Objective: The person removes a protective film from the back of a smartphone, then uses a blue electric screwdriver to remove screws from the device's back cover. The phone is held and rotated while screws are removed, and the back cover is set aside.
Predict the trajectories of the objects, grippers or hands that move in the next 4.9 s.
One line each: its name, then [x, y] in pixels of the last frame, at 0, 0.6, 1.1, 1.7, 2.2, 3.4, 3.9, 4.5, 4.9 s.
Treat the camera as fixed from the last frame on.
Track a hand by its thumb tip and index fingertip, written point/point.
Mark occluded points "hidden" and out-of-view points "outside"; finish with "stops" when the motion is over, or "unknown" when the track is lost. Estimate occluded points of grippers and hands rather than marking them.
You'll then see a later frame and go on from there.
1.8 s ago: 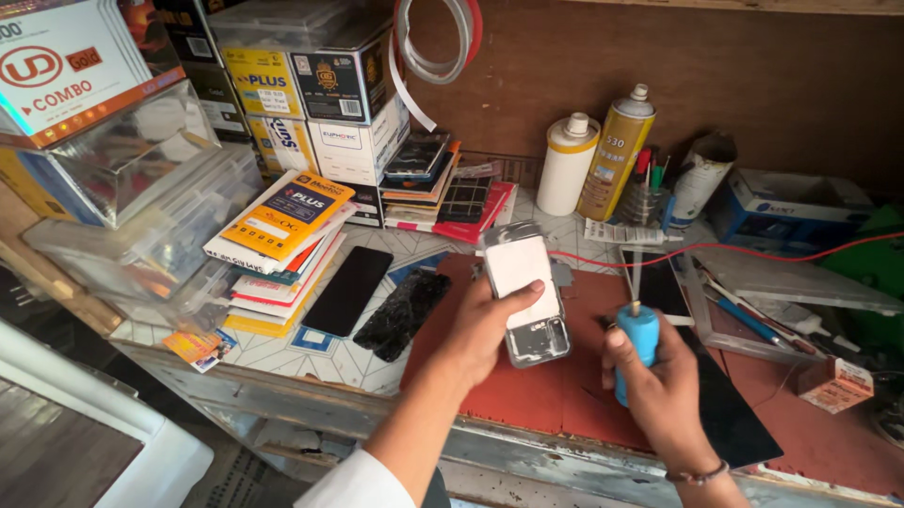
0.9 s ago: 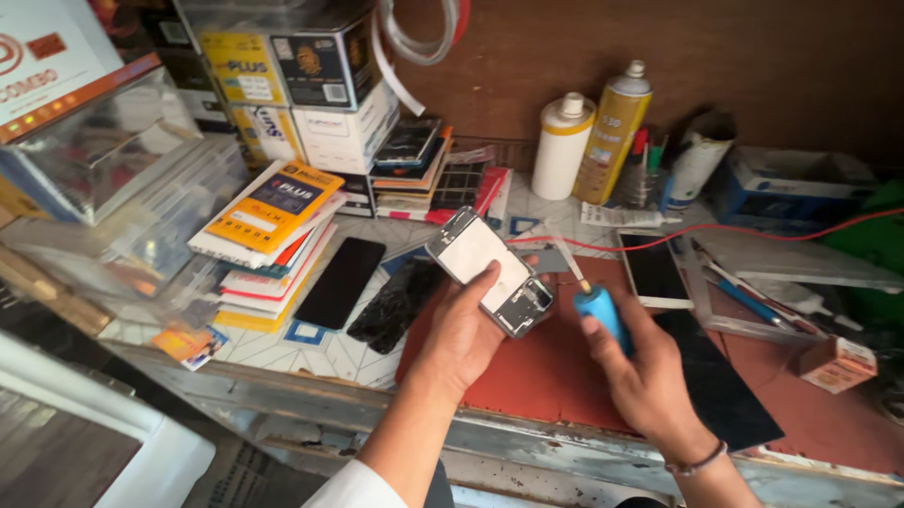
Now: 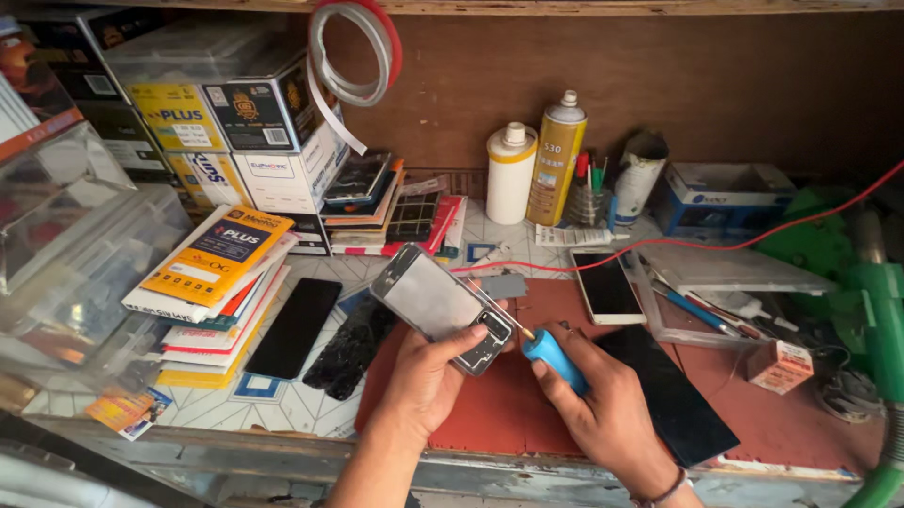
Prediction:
smartphone with exposed back: [441, 308] [411, 304] [401, 304] [410, 304] [414, 303] [423, 304] stops
left hand: [481, 330]/[477, 285] [456, 321]/[451, 273] [447, 321]/[443, 273] [457, 322]/[454, 277] [463, 323]/[459, 277] [468, 323]/[465, 280] stops

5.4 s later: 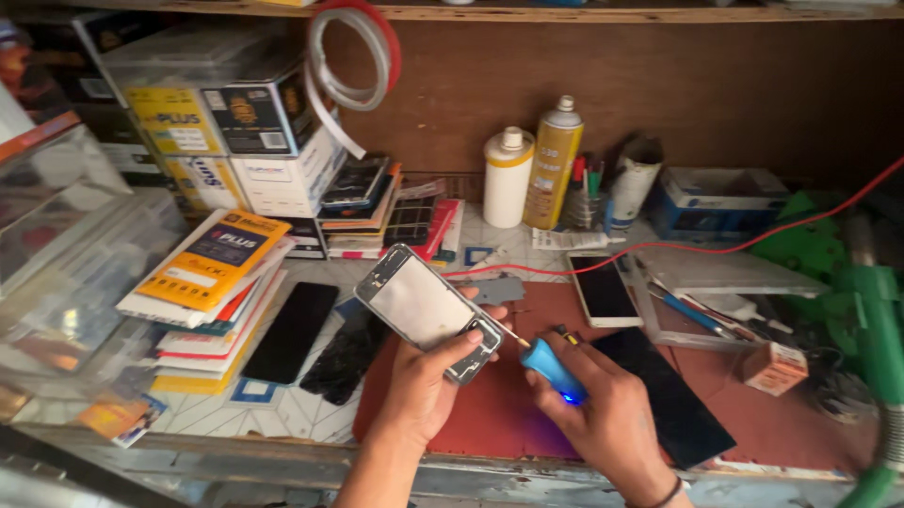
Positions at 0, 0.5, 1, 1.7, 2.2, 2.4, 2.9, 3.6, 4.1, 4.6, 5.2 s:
smartphone with exposed back: [428, 312] [433, 314] [435, 315] [449, 321] [457, 326] [458, 327] [471, 336] stops
blue electric screwdriver: [552, 370] [551, 371] [550, 371] [554, 369] [557, 365] [559, 365] [566, 361] stops
left hand: [473, 335]/[470, 290] [473, 334]/[476, 292] [476, 336]/[478, 295] [487, 347]/[494, 309] [492, 355]/[501, 317] [493, 358]/[504, 320] [496, 371]/[515, 339] stops
right hand: [534, 380]/[550, 337] [530, 381]/[549, 336] [531, 377]/[548, 334] [534, 375]/[548, 333] [535, 371]/[553, 331] [538, 369]/[557, 330] [547, 361]/[564, 325] stops

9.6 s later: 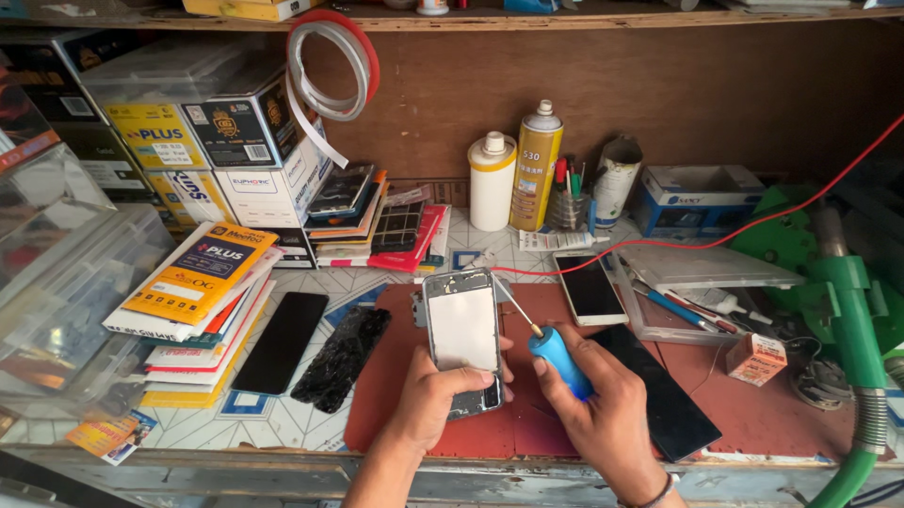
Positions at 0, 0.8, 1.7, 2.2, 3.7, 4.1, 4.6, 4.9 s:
smartphone with exposed back: [463, 341] [465, 342] [486, 318] [479, 320] [431, 303] [429, 301] [432, 302] [440, 307]
blue electric screwdriver: [559, 361] [559, 362] [574, 351] [528, 378] [579, 355] [564, 363] stops
left hand: [483, 377]/[505, 347] [484, 377]/[502, 345] [477, 357]/[473, 345] [459, 349]/[471, 325] [429, 331]/[408, 286] [428, 330]/[408, 284] [429, 331]/[414, 302] [436, 335]/[425, 312]
right hand: [540, 362]/[556, 326] [540, 364]/[555, 327] [559, 347]/[570, 304] [516, 389]/[530, 334] [554, 353]/[579, 319] [542, 363]/[561, 325] stops

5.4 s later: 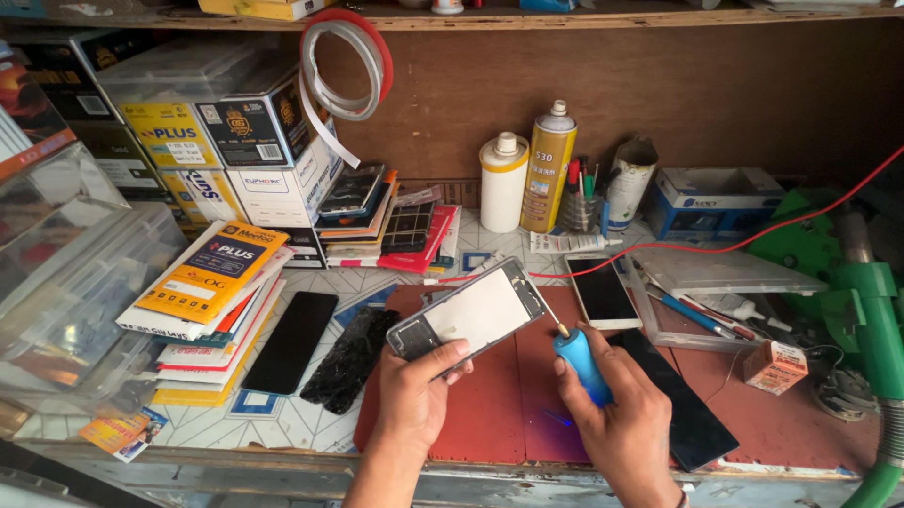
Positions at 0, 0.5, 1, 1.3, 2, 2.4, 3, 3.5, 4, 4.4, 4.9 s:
smartphone with exposed back: [466, 316] [468, 317] [463, 309] [430, 331] [418, 306] [419, 307] [418, 307] [419, 308] [418, 307] [407, 307] [407, 307]
blue electric screwdriver: [581, 365] [582, 365] [585, 365] [562, 377] [560, 376] [566, 378] stops
left hand: [461, 345]/[453, 328] [464, 347]/[459, 330] [455, 336]/[441, 318] [404, 315]/[406, 313] [439, 324]/[401, 292] [436, 323]/[405, 289] [436, 324]/[405, 289] [435, 325]/[406, 289] [435, 326]/[405, 290] [423, 324]/[391, 291] [425, 325]/[393, 291]
right hand: [561, 362]/[586, 325] [563, 362]/[588, 324] [567, 359]/[593, 327] [542, 382]/[561, 342] [541, 388]/[556, 341] [547, 386]/[562, 343] stops

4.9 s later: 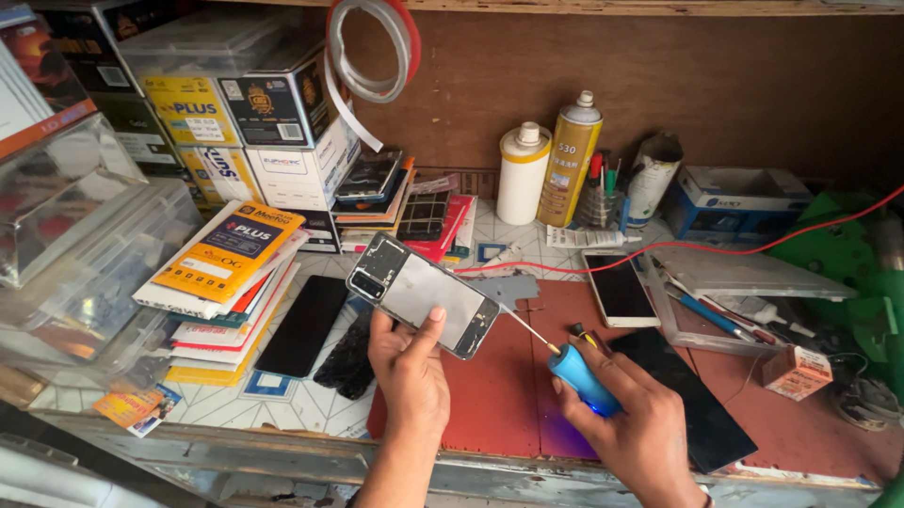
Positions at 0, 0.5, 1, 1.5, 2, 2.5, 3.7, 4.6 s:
smartphone with exposed back: [422, 295] [425, 297] [427, 297] [436, 297] [455, 301] [456, 303] [446, 302] [447, 303]
left hand: [440, 314]/[408, 279] [440, 312]/[417, 279] [441, 313]/[419, 281] [448, 315]/[427, 284] [467, 323]/[448, 288] [470, 324]/[452, 293] [459, 321]/[437, 288] [459, 322]/[437, 288]

